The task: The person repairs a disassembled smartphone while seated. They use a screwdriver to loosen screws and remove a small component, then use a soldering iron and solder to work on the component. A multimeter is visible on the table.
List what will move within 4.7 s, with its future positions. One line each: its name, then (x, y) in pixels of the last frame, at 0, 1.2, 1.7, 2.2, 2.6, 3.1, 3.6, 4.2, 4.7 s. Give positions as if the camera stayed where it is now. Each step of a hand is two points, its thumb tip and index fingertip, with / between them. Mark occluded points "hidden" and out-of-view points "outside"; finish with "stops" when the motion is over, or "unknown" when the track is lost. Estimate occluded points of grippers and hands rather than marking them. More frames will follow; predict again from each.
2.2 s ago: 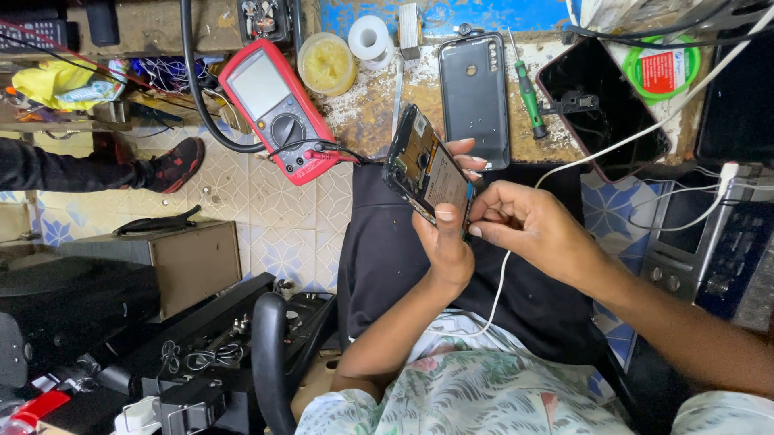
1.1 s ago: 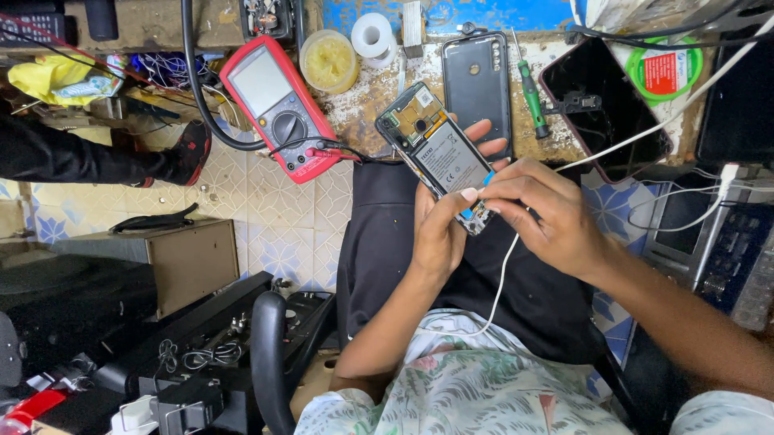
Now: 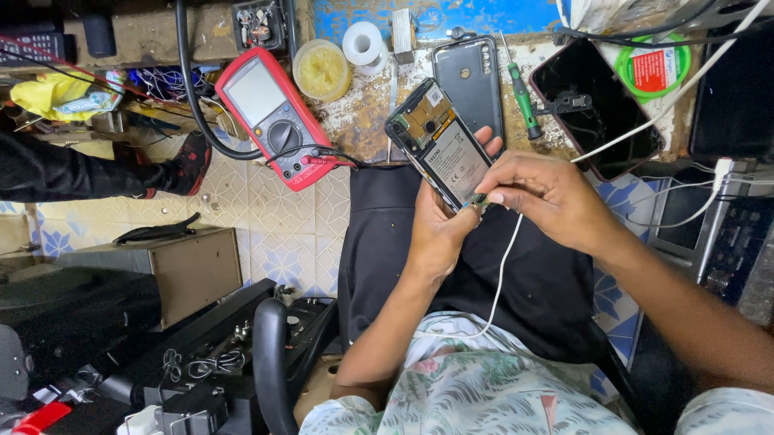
opened smartphone with exposed battery: (444, 147) (436, 143) (385, 143) (376, 151) (411, 151) (428, 152) (420, 124) (420, 108) (411, 107)
small green circuit board: (483, 199) (485, 186) (493, 180) (494, 164) (495, 153) (496, 139) (494, 109) (487, 145) (482, 134)
dark phone back cover: (469, 85) (469, 85) (469, 85) (469, 91) (469, 44) (461, 26) stops
metal tweezers: (393, 91) (393, 91) (393, 91) (393, 91) (393, 91) (393, 91) (388, 99) (384, 105) (369, 112)
left hand: (489, 205)/(470, 135) (491, 201)/(444, 125) (439, 186)/(388, 126) (365, 159)/(379, 132) (399, 154)/(396, 132) (425, 154)/(388, 118) (413, 139)/(387, 103) (460, 144)/(393, 102) (437, 152)/(386, 107)
right hand: (491, 191)/(478, 189) (502, 182)/(493, 165) (507, 179)/(488, 164) (468, 179)/(455, 178) (493, 125)/(481, 119) (503, 138)/(497, 123) (504, 109)/(502, 99) (493, 139)/(487, 115) (490, 135)/(488, 116)

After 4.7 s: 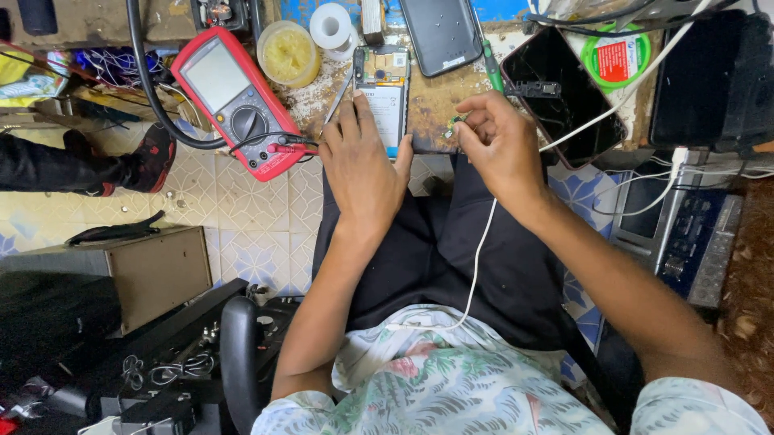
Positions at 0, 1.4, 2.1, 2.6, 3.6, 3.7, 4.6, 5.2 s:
opened smartphone with exposed battery: (383, 97) (371, 117) stops
red multimeter: (238, 104) (238, 104) (238, 104) (238, 104) (233, 119) (211, 130) (199, 140) (218, 114)
left hand: (409, 143)/(357, 96) (377, 207)/(386, 191) (424, 213)/(433, 196) (409, 206)/(420, 197) (226, 183)/(238, 183) (212, 199)/(227, 197) (201, 207)/(213, 195) (206, 172)/(226, 162)
right hand: (463, 126)/(461, 107) (479, 210)/(461, 212) (479, 220)/(467, 229) (475, 223)/(471, 234) (424, 239)/(419, 251) (424, 243)/(418, 252) (376, 237)/(373, 245) (282, 96)/(244, 15)

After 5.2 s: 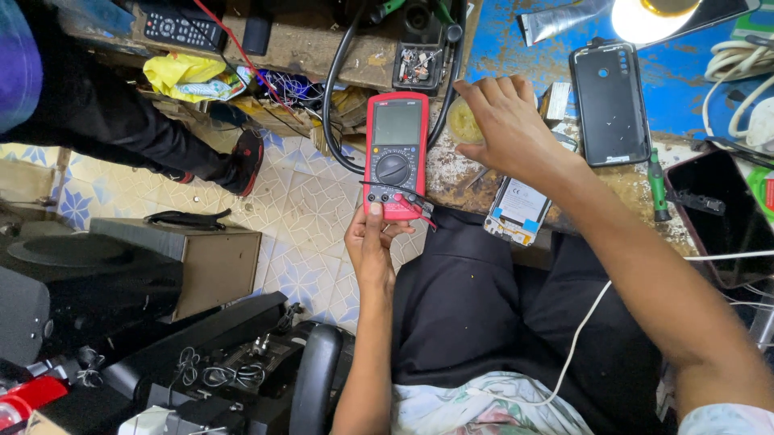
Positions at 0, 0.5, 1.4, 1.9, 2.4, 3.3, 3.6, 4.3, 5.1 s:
tub of yellow flux: (463, 120) (477, 95) (503, 49) stops
small metal block: (556, 103) (556, 103) (562, 93) (525, 91) (511, 98) stops
left hand: (376, 205)/(388, 198) (381, 203)/(374, 204) (355, 215)/(384, 205) (380, 244)/(399, 230) (433, 251)/(430, 244) (435, 243)/(433, 238) stops

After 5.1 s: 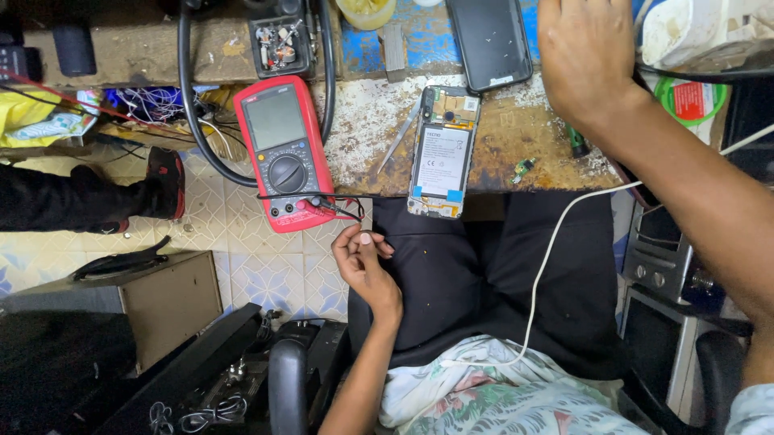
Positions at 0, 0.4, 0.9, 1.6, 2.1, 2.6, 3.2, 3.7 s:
small green circuit board: (522, 170) (522, 170) (524, 175) (517, 176) (517, 177) (518, 176) (528, 184) (521, 206)
left hand: (362, 237)/(359, 230) (486, 245)/(490, 224) (510, 197)/(522, 175) (502, 195)/(511, 175) (501, 196)/(514, 177) (502, 195)/(517, 178) (504, 212)/(500, 188) (512, 223)/(520, 214)
right hand: (583, 40)/(555, 8) (551, 159)/(536, 132) (541, 195)/(544, 180) (526, 195)/(528, 186) (527, 194)/(528, 186) (528, 193)/(527, 184) (535, 204)/(537, 200) (520, 230)/(524, 232)

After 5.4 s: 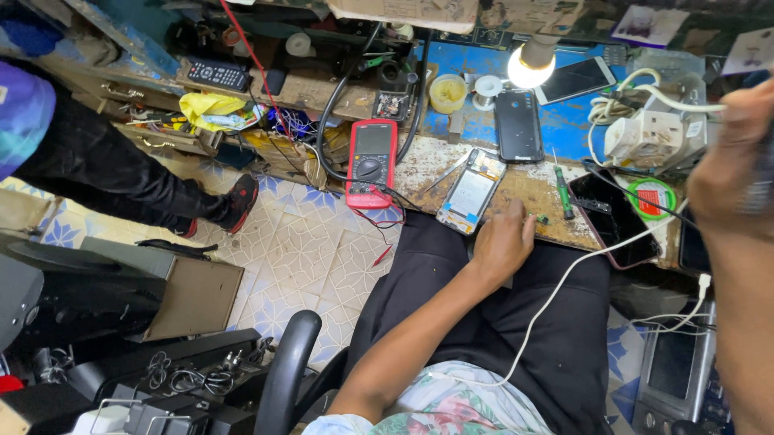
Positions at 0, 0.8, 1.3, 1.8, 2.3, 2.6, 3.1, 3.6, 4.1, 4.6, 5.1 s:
soldering iron: (762, 175) (620, 305) (620, 318) (634, 293) (617, 255) (608, 251) (599, 256) (595, 257) (600, 255) stops
thin wooden stick: hidden hidden (446, 86) (487, 138) (535, 199) (535, 200) (531, 202) stops
left hand: (535, 219)/(523, 222) (453, 100)/(446, 109) (439, 90)/(440, 99) (484, 139)/(481, 152) (526, 193)/(521, 196) (526, 192)/(520, 197) (518, 197)/(512, 197) (514, 198)/(510, 199) stops
right hand: (726, 113)/(755, 63) (604, 334)/(612, 319) (607, 347)/(613, 330) (622, 325)/(630, 303) (617, 277)/(616, 259) (610, 272)/(608, 255) (607, 274)/(601, 261) (603, 273)/(598, 261) (610, 274)/(605, 261) stops

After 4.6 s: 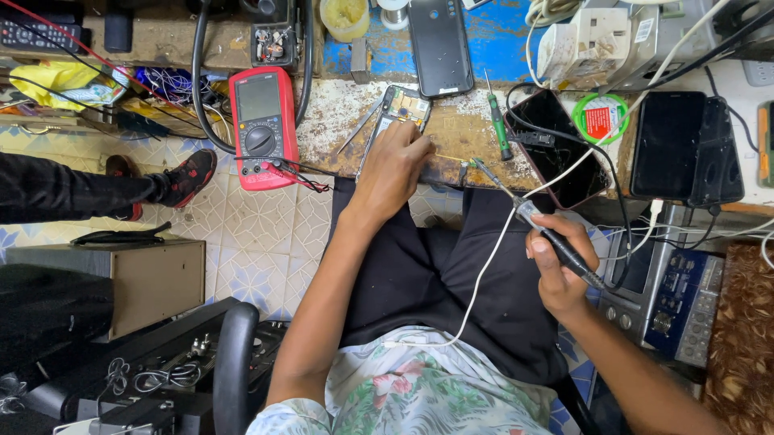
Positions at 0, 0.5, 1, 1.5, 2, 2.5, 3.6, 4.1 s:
soldering iron: (530, 213) (531, 214) (526, 215) (524, 214) (532, 214) (535, 214) (538, 238) (559, 233)
thin wooden stick: (449, 157) (450, 158) (451, 158) (451, 159) (449, 158) (438, 141) hidden hidden
left hand: (432, 153)/(426, 157) (432, 150)/(427, 160) (432, 151)/(425, 160) (432, 152)/(425, 162) (428, 153)/(423, 160) (419, 145)/(417, 146) (394, 20)/outside (393, 12)/outside
right hand: (538, 235)/(534, 218) (539, 235)/(535, 219) (535, 236)/(531, 218) (531, 235)/(527, 218) (543, 235)/(538, 218) (547, 237)/(541, 219) (541, 261)/(546, 246) (570, 256)/(570, 236)

